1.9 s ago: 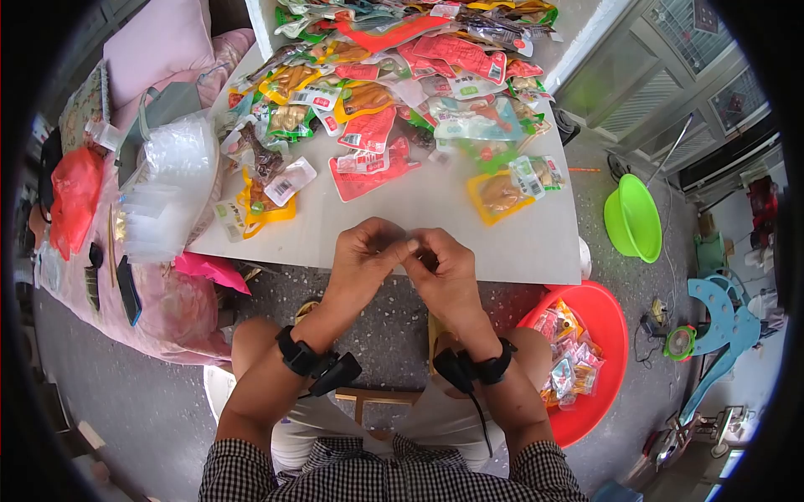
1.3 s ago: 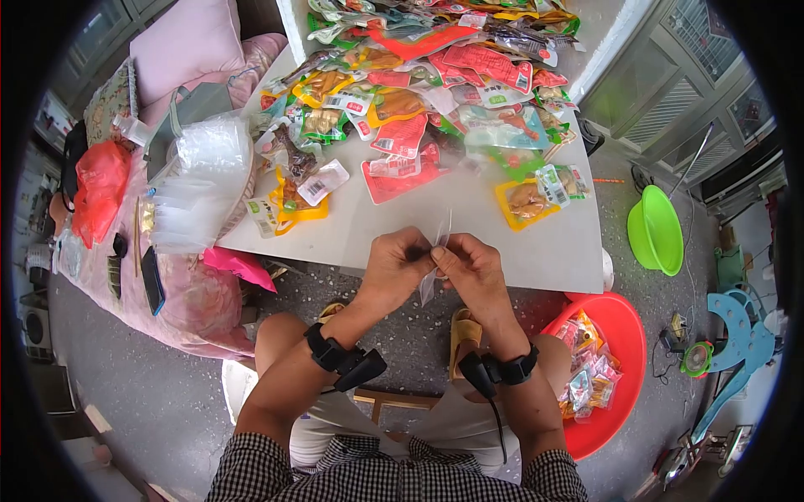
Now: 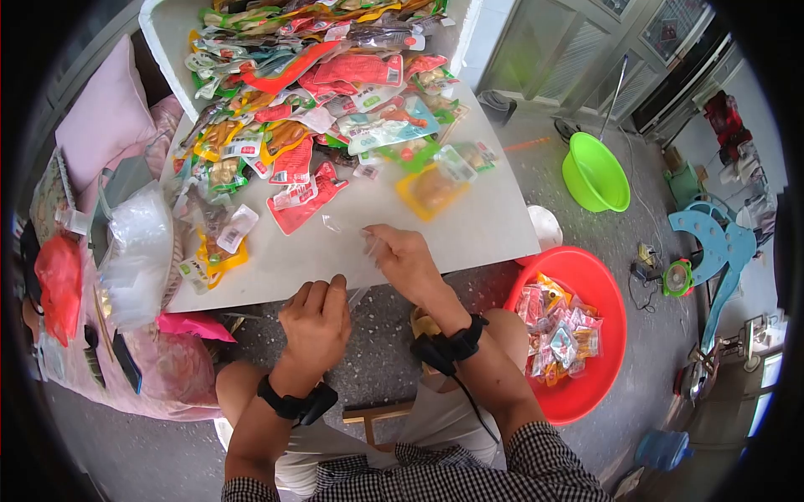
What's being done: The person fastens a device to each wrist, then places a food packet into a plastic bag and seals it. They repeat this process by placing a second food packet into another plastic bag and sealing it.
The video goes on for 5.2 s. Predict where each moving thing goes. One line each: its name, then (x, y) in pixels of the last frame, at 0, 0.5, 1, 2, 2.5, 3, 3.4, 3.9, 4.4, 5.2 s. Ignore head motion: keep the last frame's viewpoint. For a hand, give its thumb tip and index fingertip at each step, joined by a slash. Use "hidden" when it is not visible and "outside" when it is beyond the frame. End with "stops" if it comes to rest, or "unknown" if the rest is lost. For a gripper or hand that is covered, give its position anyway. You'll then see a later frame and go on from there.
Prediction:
clear zip plastic bag: (342, 251) (316, 265) (314, 261) (294, 253) (325, 254) (293, 266) (281, 294) (282, 253) (286, 249) (290, 251)
yellow food packet with white label: (436, 183) (428, 196) (404, 217) (416, 263) (379, 248) (320, 261) (309, 280) (296, 243) stops
yellow food packet with clear top: (289, 136) (289, 136) (289, 136) (289, 136) (289, 136) (289, 136) (289, 136) (289, 136) (288, 137) (311, 166)
left hand: (332, 297)/(338, 276) (334, 289)/(336, 276) (345, 284)/(344, 276) (333, 271)/(332, 259) (358, 287)/(358, 263) (357, 292)/(360, 267) (336, 293)/(340, 266) (333, 289)/(334, 268) (337, 294)/(333, 279) (340, 293)/(336, 277)
right hand: (379, 246)/(370, 229) (396, 253)/(408, 220) (420, 223)/(449, 180) (440, 253)/(435, 248) (401, 249)/(394, 248) (357, 270)/(348, 269) (352, 279)/(347, 282) (363, 249)/(355, 250) (279, 148)/(277, 146) (306, 169)/(312, 169)

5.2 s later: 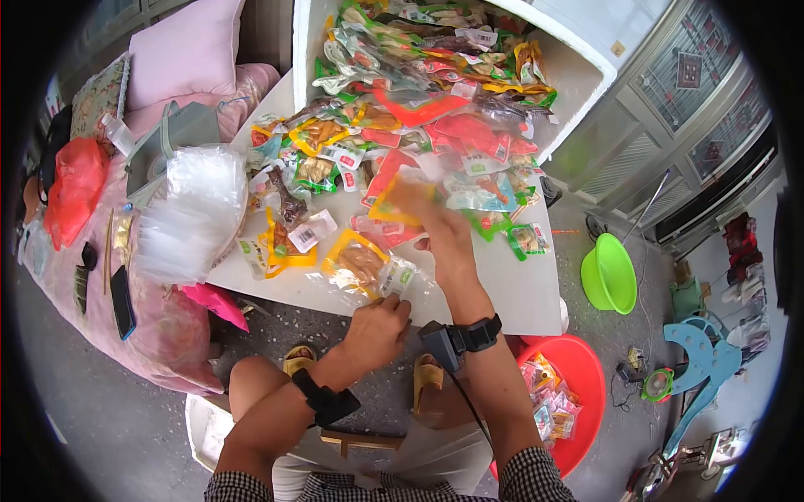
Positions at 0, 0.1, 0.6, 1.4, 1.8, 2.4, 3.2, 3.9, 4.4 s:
clear zip plastic bag: (367, 274) (366, 272) (368, 273) (368, 272) (375, 275) (365, 280) (364, 275) (357, 266) (347, 263)
yellow food packet with white label: (368, 266) (368, 266) (371, 266) (371, 268) (371, 269) (359, 272) (356, 274) (344, 265) (345, 262)
yellow food packet with clear top: (402, 201) (426, 238) (437, 276) (461, 291) (437, 285) (420, 295) (357, 268) (350, 257) (350, 259)
left hand: (402, 326)/(404, 311) (403, 326)/(405, 310) (404, 323)/(406, 309) (408, 303)/(411, 293) (415, 312)/(421, 294) (405, 310)/(414, 291) (406, 316)/(417, 292) (400, 311)/(406, 297) (386, 311)/(386, 304)
right hand: (420, 209)/(418, 208) (448, 241)/(451, 237) (457, 280)/(456, 287) (473, 310)/(470, 297) (434, 310)/(430, 304) (455, 304)/(449, 301) (414, 304)/(403, 301) (385, 306)/(370, 278) (428, 205)/(416, 214)

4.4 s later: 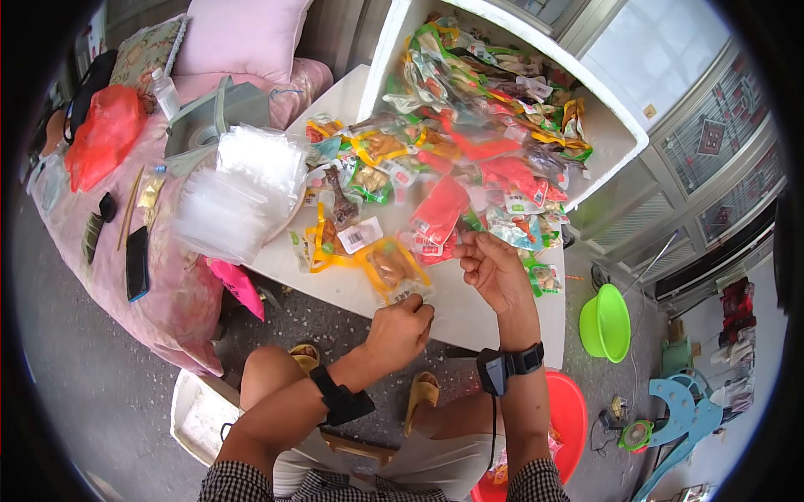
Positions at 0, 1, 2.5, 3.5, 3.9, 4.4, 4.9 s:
clear zip plastic bag: (396, 272) (396, 273) (416, 280) (412, 288) (405, 288) (415, 284) (464, 300)
yellow food packet with white label: (393, 271) (394, 270) (412, 275) hidden hidden hidden (457, 320)
yellow food packet with clear top: (393, 269) (394, 268) (412, 273) hidden hidden hidden hidden
yellow food packet with green logo: (438, 146) (459, 267) (424, 346) (408, 282) (401, 281) (409, 277) (456, 317)
left hand: (424, 322)/(426, 315) (424, 322)/(424, 317) (430, 318)/(437, 307) (439, 327)/(448, 314) (436, 327)/(445, 314) (434, 319)/(443, 307) (458, 284)/(453, 263)
right hand: (484, 234)/(472, 239) (494, 273)/(493, 274) (444, 322)/(436, 323) (427, 316)/(421, 315) (426, 324)/(421, 325) (470, 318)/(469, 299) (495, 281)/(494, 274)

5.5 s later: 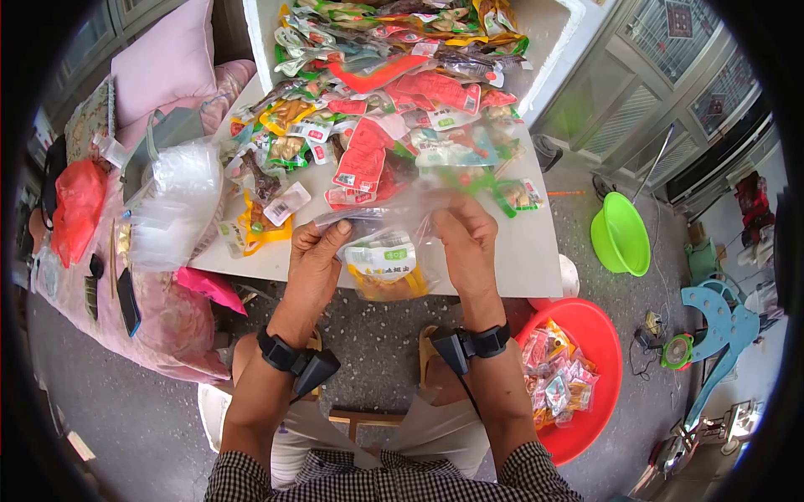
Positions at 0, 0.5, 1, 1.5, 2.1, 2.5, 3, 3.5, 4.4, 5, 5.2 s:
clear zip plastic bag: (384, 251) (379, 249) (385, 239) (387, 237) (383, 239) (383, 236) (380, 235) (381, 236) (387, 232) (389, 240) (387, 242)
yellow food packet with white label: (384, 269) (378, 264) (386, 257) (387, 253) (382, 256) (386, 251) (383, 252) (382, 253) (388, 247) (389, 254) (387, 255)
yellow food packet with green logo: (383, 264) (378, 262) (386, 256) (387, 252) (382, 256) (386, 251) (383, 251) (382, 253) (388, 246) (389, 254) (387, 255)
left hand: (347, 228)/(352, 213) (347, 219)/(353, 205) (371, 228)/(370, 209) (374, 216)/(373, 206) (372, 212)/(372, 211) (370, 213)/(368, 206) (364, 218)/(362, 207) (354, 213)/(361, 204) (351, 210)/(352, 192) (371, 221)/(375, 208) (375, 226)/(376, 211)
right hand: (435, 212)/(429, 200) (410, 225)/(403, 212) (411, 216)/(406, 202) (405, 219)/(402, 207) (391, 219)/(392, 208) (398, 214)/(400, 204) (396, 215)/(395, 205) (396, 216)/(392, 207) (422, 213)/(417, 205) (412, 229)/(414, 214) (410, 228)/(415, 219)

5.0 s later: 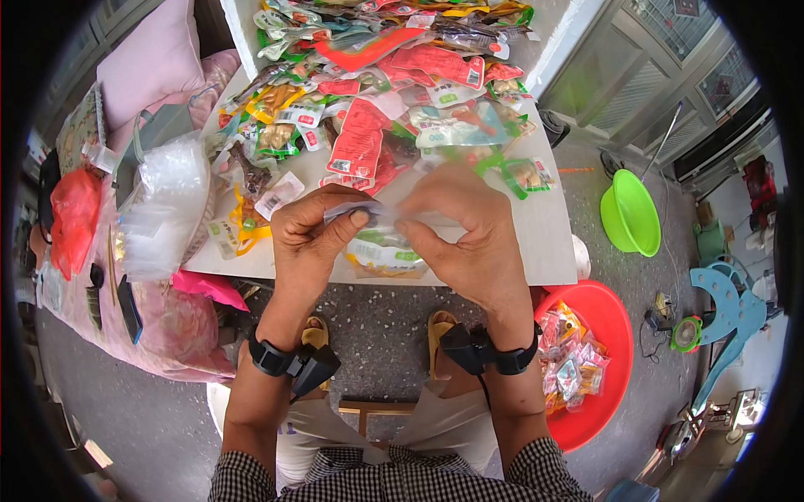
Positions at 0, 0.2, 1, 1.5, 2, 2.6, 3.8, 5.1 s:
clear zip plastic bag: (387, 238) (385, 240) (383, 239) (390, 225) (414, 220) (584, 354) hidden hidden
yellow food packet with white label: (387, 255) (385, 255) (385, 252) (386, 242) (414, 246) (576, 348) hidden hidden
yellow food packet with clear top: hidden hidden hidden (387, 232) (415, 235) hidden hidden hidden
yellow food packet with green logo: (387, 255) (385, 255) (385, 252) (386, 241) (414, 242) (576, 348) hidden hidden
left hand: (366, 216)/(369, 201) (371, 222)/(370, 205) (356, 211)/(357, 197) (324, 194)/(337, 178) (318, 202)/(330, 160) (312, 224)/(331, 196) (248, 223)/(249, 213) (208, 221)/(220, 219)
right hand: (413, 224)/(414, 207) (411, 223)/(416, 213) (431, 217)/(436, 208) (448, 208)/(448, 190) (447, 223)/(434, 227) (593, 368)/(589, 367) (337, 234)/(328, 234) (188, 173)/(194, 168)

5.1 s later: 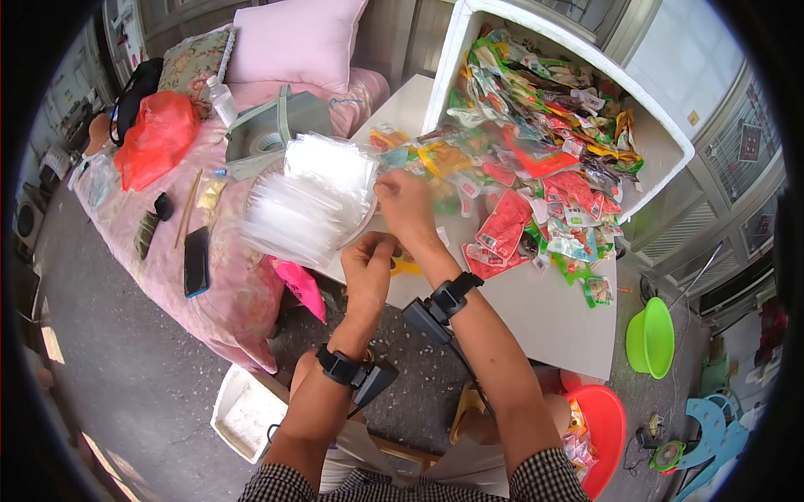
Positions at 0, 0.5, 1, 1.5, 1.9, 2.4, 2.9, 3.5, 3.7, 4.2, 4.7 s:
second clear zip plastic bag: (333, 169) (327, 165) (418, 169) (509, 226) (522, 295) (497, 292) (506, 289) (489, 285) (494, 282) (491, 295) (492, 313)
left hand: (389, 240)/(399, 244) (386, 234)/(396, 234) (391, 216)/(414, 218) (369, 212)/(395, 214) (491, 304)/(484, 265) (476, 282)/(475, 284) (513, 341)/(502, 339) (499, 318)/(494, 310) (500, 321)/(498, 311) (504, 309)/(504, 313) (495, 302)/(496, 305)
right hand: (377, 186)/(381, 184) (361, 164)/(371, 167) (469, 165)/(460, 165) (558, 221)/(546, 226) (569, 265)/(565, 259) (523, 301)/(507, 308) (524, 299)/(518, 309) (512, 302)/(506, 304) (508, 305)/(505, 307) (512, 302)/(508, 309) (513, 303)/(509, 313)

